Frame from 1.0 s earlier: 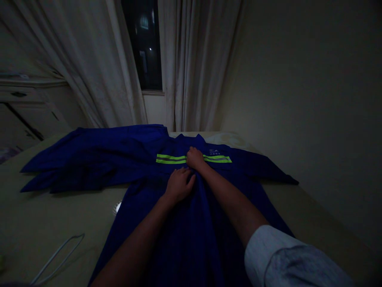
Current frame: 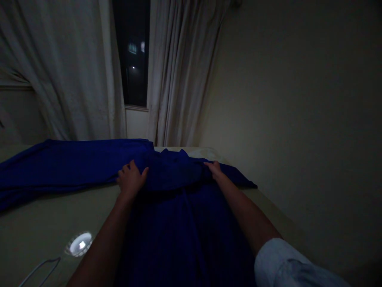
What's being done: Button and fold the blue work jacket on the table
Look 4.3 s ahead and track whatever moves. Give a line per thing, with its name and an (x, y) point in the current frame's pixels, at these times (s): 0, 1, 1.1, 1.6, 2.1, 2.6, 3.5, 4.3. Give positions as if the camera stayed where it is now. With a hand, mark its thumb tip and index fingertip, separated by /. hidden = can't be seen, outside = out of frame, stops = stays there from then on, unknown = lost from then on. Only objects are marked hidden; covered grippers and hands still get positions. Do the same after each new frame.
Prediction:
blue work jacket with reflective stripes: (185, 215) (182, 208) (181, 210) (183, 212) (181, 212) (177, 210) (179, 217) (187, 254)
left hand: (146, 167)/(134, 162) (132, 171)/(130, 171) (131, 171)/(130, 171) (131, 172)/(133, 172) (123, 169)/(136, 174) (134, 174)/(131, 172) (132, 175)/(125, 169) outside/(115, 281)

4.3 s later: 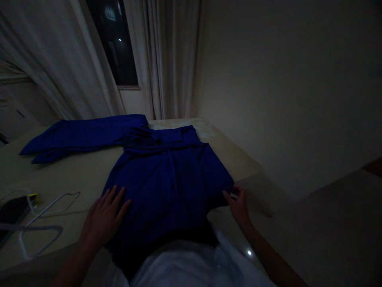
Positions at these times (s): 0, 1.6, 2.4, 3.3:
blue work jacket with reflective stripes: (170, 179) (171, 147) (194, 167) (208, 136)
left hand: (131, 206)/(128, 192) (114, 134)/(125, 135) (162, 243)/(174, 227) (138, 164)/(139, 162)
right hand: (225, 191)/(234, 187) (227, 116)/(218, 124) (212, 153)/(211, 149) (214, 152)/(207, 147)

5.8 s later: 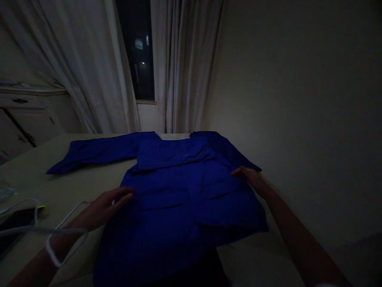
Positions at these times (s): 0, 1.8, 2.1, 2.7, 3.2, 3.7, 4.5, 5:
blue work jacket with reflective stripes: (182, 195) (188, 196) (189, 194) (187, 198) (192, 197) (190, 196) stops
left hand: (133, 196)/(135, 194) (159, 168)/(162, 165) (162, 170)/(164, 166) (166, 174)/(167, 168) (166, 173)/(167, 168) (165, 173)/(166, 168) (180, 168)/(180, 166) (185, 171)/(187, 172)

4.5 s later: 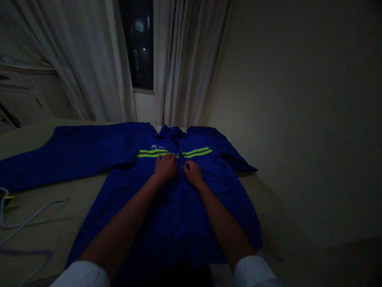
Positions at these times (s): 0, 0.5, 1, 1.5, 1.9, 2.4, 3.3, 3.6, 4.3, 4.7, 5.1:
left hand: (173, 163)/(173, 161) (178, 167)/(180, 168) (174, 168)/(179, 166) (173, 166)/(179, 159) (177, 173)/(184, 171) (182, 182)/(181, 186) (182, 188)/(186, 184) (180, 187)/(188, 186) (184, 183)/(184, 185) (187, 180)/(184, 182) unknown
right hand: (185, 165)/(183, 166) (183, 164)/(183, 164) (182, 168)/(181, 168) (190, 165)/(189, 162) (186, 188)/(187, 184) (190, 185)/(189, 184) (189, 184)/(190, 185) (187, 185)/(189, 186) (187, 184)/(189, 186) (186, 185)/(189, 189) (187, 185)/(189, 190)

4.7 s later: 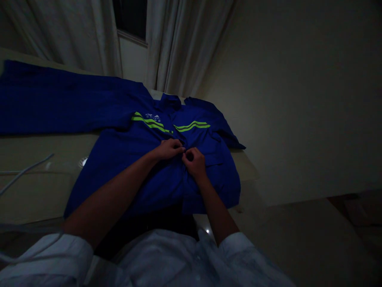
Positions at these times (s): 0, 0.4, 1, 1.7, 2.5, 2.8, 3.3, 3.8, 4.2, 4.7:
right hand: (183, 154)/(185, 157) (184, 154)/(186, 158) (182, 155)/(184, 157) (184, 154)/(185, 156) (184, 154)/(185, 156) (185, 154)/(185, 157) (185, 153)/(186, 156) (188, 153)/(189, 155) (189, 161)/(193, 156) (193, 186)/(188, 180)

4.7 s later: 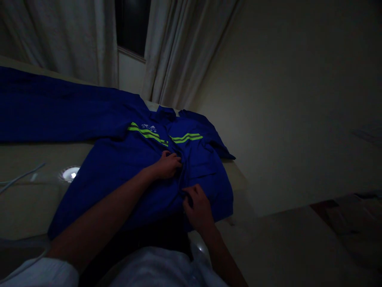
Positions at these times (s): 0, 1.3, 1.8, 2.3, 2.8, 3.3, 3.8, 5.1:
left hand: (173, 169)/(177, 173) (188, 175)/(186, 175) (181, 180)/(180, 175) (174, 186)/(175, 185) (171, 190)/(173, 186) (169, 189)/(174, 187) (171, 189)/(174, 186) (185, 181)/(174, 180)
right hand: (187, 197)/(182, 190) (183, 183)/(182, 183) (181, 184)/(180, 183) (184, 185)/(183, 184) (183, 187)/(184, 189) stops

